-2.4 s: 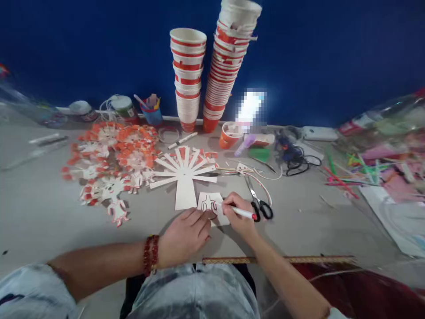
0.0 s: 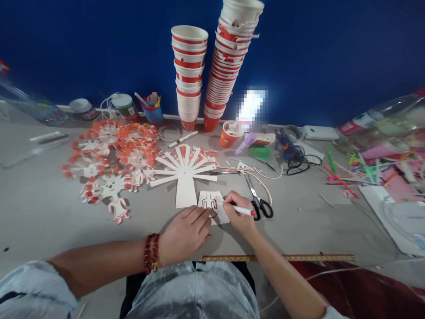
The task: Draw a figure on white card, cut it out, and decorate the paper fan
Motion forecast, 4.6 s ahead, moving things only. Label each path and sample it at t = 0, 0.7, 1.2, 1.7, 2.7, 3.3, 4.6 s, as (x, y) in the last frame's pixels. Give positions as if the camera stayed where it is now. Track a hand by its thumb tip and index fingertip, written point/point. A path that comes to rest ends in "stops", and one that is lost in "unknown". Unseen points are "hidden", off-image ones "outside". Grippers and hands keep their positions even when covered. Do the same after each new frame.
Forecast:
white marker with red end: (239, 209) (241, 211) (243, 211) (239, 210) (243, 205) (242, 207) (231, 212)
red marker cap: hidden hidden hidden hidden (205, 264) (200, 241) (207, 244)
left hand: (210, 235)/(211, 219) (210, 235)/(211, 219) (210, 235)/(211, 219) (210, 236)/(211, 218) (215, 271)/(199, 259) (205, 240)/(207, 229) (212, 246)/(215, 224)
right hand: (226, 203)/(229, 210) (227, 205)/(231, 213) (228, 205)/(232, 215) (226, 204)/(227, 211) (232, 197)/(231, 194) (227, 199)/(228, 200) (218, 205)/(219, 210)

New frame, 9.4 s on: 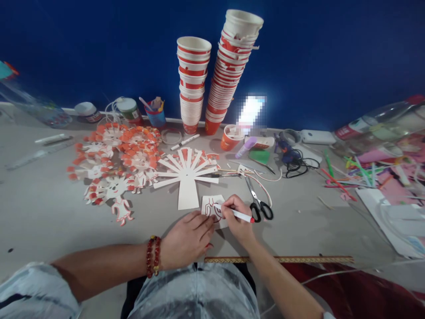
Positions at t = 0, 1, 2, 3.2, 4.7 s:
white marker with red end: (238, 214) (234, 212) (230, 212) (236, 213) (237, 212)

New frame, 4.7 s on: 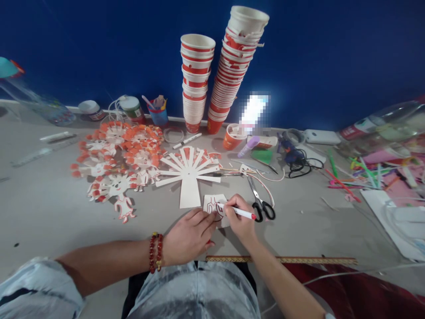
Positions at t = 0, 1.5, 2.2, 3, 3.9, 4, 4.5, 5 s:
white marker with red end: (239, 211) (243, 213) (255, 221) (239, 237) (235, 224) (233, 224) stops
left hand: (216, 245)/(219, 223) (214, 246)/(219, 224) (207, 252)/(201, 249) (212, 254)/(211, 243) (208, 248)/(211, 239) stops
right hand: (228, 205)/(229, 212) (229, 204)/(229, 208) (239, 212)/(241, 209) (227, 230)/(225, 229) (225, 222)/(226, 226) stops

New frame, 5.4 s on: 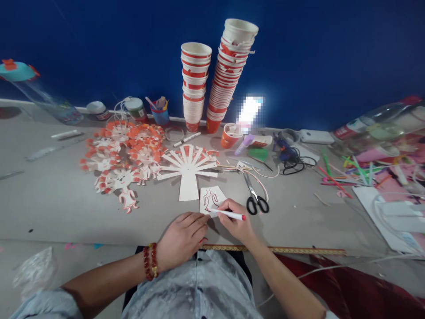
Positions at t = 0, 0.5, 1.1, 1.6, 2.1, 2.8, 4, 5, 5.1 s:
white marker with red end: (229, 214) (230, 214) (233, 214) (234, 214) (237, 213) (238, 213) (240, 212) (251, 215) (251, 216)
left hand: (205, 239)/(208, 230) (205, 238)/(208, 230) (205, 238)/(208, 231) (205, 238)/(208, 231) (205, 238)/(208, 230) (212, 242)/(215, 224) stops
right hand: (220, 212)/(221, 216) (221, 213)/(223, 217) (223, 211)/(226, 216) (225, 211)/(227, 217) (227, 210)/(229, 217) (227, 210)/(229, 216) (229, 208)/(232, 215) (238, 207)/(237, 213) (240, 209)/(239, 215)

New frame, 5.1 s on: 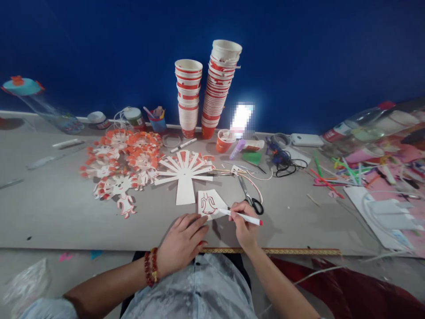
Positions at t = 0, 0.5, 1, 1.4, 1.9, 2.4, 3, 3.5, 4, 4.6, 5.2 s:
white marker with red end: (243, 217) (237, 248) (232, 251) (237, 257) (230, 255) (239, 199) (223, 192) (223, 192) (223, 192) (229, 196) (228, 248)
white card with red figure drawing: (211, 205) (211, 205) (211, 205) (211, 205) (211, 205) (210, 205) (212, 207) (206, 211) stops
red marker cap: hidden (202, 241) (204, 248) (212, 227) (221, 204) (229, 185) (225, 179) (225, 179) (225, 179) (229, 179) hidden
left hand: (205, 241)/(209, 229) (212, 243)/(201, 245) (217, 253)/(204, 249) (214, 250)/(204, 252) (206, 240)/(209, 246) (195, 211)/(193, 209) (199, 211)/(197, 195) (208, 213)/(208, 211) (197, 207)/(196, 194) (194, 226)/(201, 225) (212, 247)/(201, 243)
right hand: (234, 211)/(233, 217) (225, 242)/(226, 245) (218, 245)/(218, 251) (219, 247)/(221, 256) (216, 244)/(218, 250) (239, 198)/(231, 191) (227, 213)/(224, 203) (222, 218)/(221, 208) (219, 215)/(217, 206) (228, 191)/(225, 184) (210, 239)/(215, 245)

